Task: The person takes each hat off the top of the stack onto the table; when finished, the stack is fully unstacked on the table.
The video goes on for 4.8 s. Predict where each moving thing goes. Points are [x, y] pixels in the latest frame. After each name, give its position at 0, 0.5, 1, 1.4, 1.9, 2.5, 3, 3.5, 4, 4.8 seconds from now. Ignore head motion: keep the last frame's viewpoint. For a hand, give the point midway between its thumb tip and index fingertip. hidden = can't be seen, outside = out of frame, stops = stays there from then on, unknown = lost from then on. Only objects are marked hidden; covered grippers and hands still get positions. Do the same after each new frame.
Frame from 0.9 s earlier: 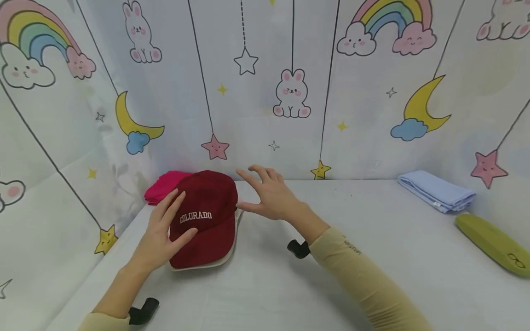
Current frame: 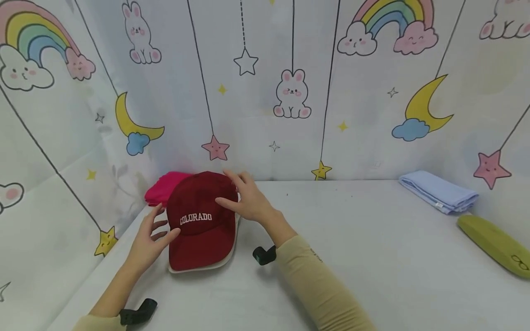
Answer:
dark red COLORADO cap: [202, 219] [202, 219] [201, 220] [202, 219] [200, 217] [198, 207] [203, 190] [225, 181] [255, 177] [271, 182]
left hand: [170, 217] [172, 225] [174, 236] [175, 237] [174, 233] [167, 222] [175, 205] [200, 193] [231, 187] [251, 193]
right hand: [221, 186] [217, 194] [218, 198] [217, 198] [217, 193] [217, 184] [226, 168] [250, 158] [280, 155] [295, 161]

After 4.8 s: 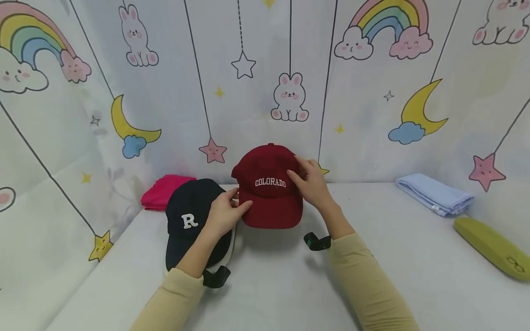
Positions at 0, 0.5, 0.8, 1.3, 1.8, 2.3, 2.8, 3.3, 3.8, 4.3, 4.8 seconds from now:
dark red COLORADO cap: [269, 185] [274, 189] [276, 193] [275, 202] [273, 207] [272, 207] [273, 207] [271, 203] stops
left hand: [249, 196] [257, 201] [258, 206] [259, 216] [259, 222] [259, 222] [260, 214] [256, 219] [237, 218] [219, 214] [205, 211]
right hand: [293, 164] [297, 168] [297, 174] [296, 184] [294, 190] [293, 194] [288, 190] [283, 200] [281, 202] [279, 200] [279, 196]

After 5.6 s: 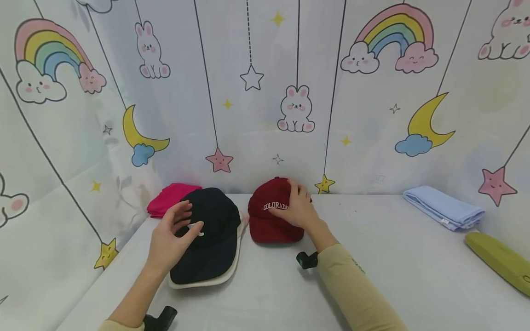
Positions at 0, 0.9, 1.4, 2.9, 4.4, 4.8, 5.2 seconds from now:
black cap with white R: [205, 234] [205, 234] [205, 234] [203, 233] [206, 220] [206, 213] [212, 205]
left hand: [196, 214] [176, 219] [173, 225] [178, 247] [179, 232] [179, 224] [184, 214]
right hand: [281, 195] [241, 191] [222, 201] [219, 210] [225, 198] [227, 190] [233, 182]

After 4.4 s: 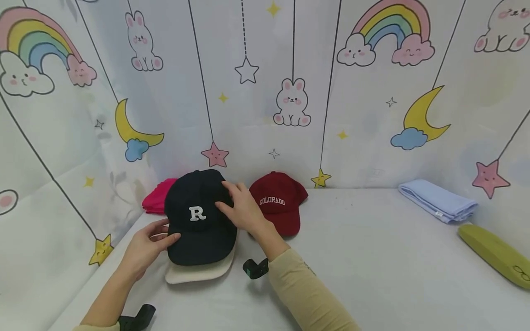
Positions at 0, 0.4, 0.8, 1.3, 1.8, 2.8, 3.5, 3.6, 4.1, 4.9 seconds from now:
black cap with white R: [201, 216] [201, 209] [207, 201] [221, 190] [244, 184] [291, 186] [314, 189] [319, 190] [333, 194] [337, 204]
left hand: [175, 228] [175, 220] [180, 210] [196, 197] [218, 189] [265, 191] [289, 192] [292, 193] [307, 199] [314, 210]
right hand: [221, 193] [222, 185] [229, 177] [244, 167] [268, 161] [320, 164] [344, 166] [347, 167] [360, 171] [361, 182]

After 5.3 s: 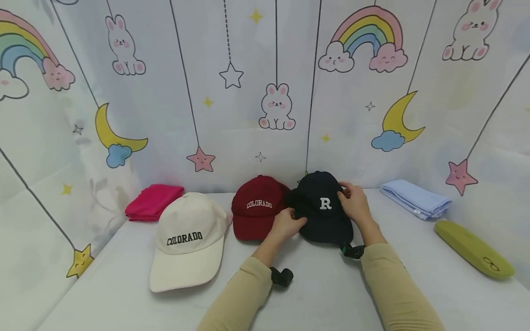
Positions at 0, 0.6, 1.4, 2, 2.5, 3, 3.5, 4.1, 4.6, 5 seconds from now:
left hand: [301, 215] [299, 214] [290, 207] [271, 204] [255, 205] [243, 208] [229, 213] [205, 217] [185, 217] [171, 217]
right hand: [342, 188] [340, 187] [331, 191] [327, 199] [323, 197] [319, 195] [317, 190] [297, 183] [269, 184] [249, 189]

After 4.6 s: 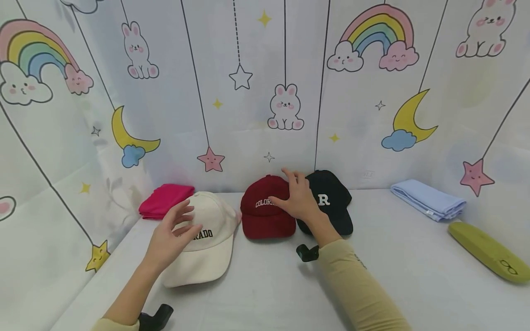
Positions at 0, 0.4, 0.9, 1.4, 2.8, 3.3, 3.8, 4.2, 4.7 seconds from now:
cream COLORADO cap: [200, 236] [200, 236] [200, 236] [200, 236] [199, 237] [199, 237] [198, 235] [198, 231] [200, 221]
left hand: [196, 215] [182, 215] [169, 221] [168, 229] [172, 244] [172, 243] [172, 241] [170, 237] [173, 226]
right hand: [278, 184] [258, 189] [235, 196] [222, 202] [217, 217] [216, 216] [218, 212] [217, 206] [222, 195]

